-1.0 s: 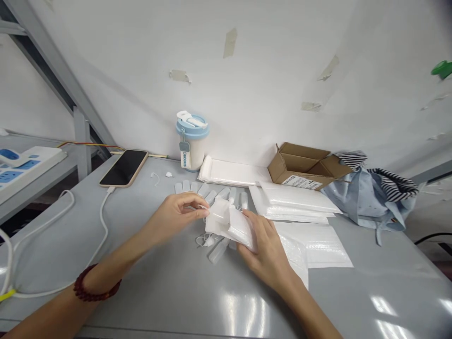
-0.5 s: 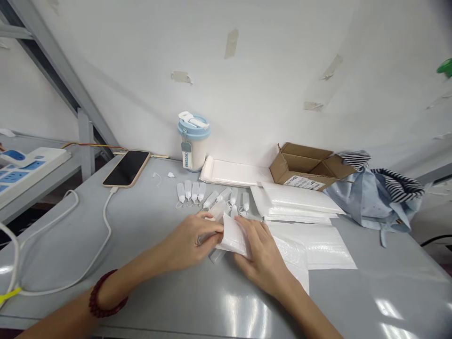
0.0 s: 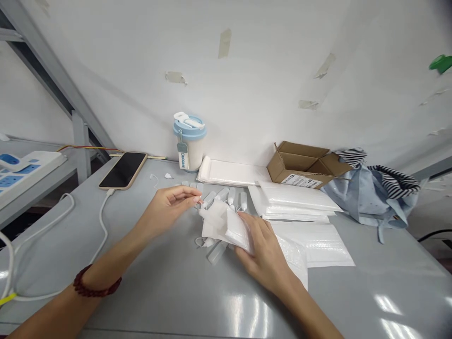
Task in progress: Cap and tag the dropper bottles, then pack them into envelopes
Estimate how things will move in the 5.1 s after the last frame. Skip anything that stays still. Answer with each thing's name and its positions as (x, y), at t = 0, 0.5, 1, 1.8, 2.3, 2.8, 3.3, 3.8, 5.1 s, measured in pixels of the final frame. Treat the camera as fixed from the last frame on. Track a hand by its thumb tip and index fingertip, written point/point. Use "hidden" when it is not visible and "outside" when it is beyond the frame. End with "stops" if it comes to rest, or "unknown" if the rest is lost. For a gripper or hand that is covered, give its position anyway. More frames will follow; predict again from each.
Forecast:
white bubble envelope: (258, 243) (260, 249) (259, 244) (260, 244) (258, 245) (261, 249) (252, 238) (316, 265) (261, 250)
small translucent dropper bottle: (185, 186) (185, 186) (185, 189) (184, 218) (214, 223) hidden hidden hidden hidden
left hand: (200, 196)/(201, 195) (216, 242)/(217, 260) (186, 197)/(181, 202) (200, 217)/(196, 227) (210, 222)/(214, 227) (220, 241)/(219, 259) (194, 205)/(197, 212) (184, 193)/(183, 200) (219, 240)/(220, 256)
right hand: (242, 242)/(236, 215) (239, 254)/(226, 224) (244, 242)/(237, 215) (243, 244)/(234, 216) (241, 247)/(229, 220) (237, 253)/(225, 224) (252, 247)/(247, 216) (311, 271)/(320, 228) (235, 256)/(226, 226)

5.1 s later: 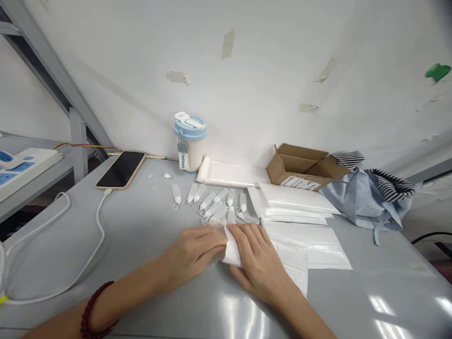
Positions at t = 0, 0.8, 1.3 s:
left hand: (219, 242)/(220, 258) (220, 234)/(219, 229) (221, 226)/(205, 242)
right hand: (235, 258)/(226, 228) (243, 256)/(233, 222) (243, 252)/(221, 227)

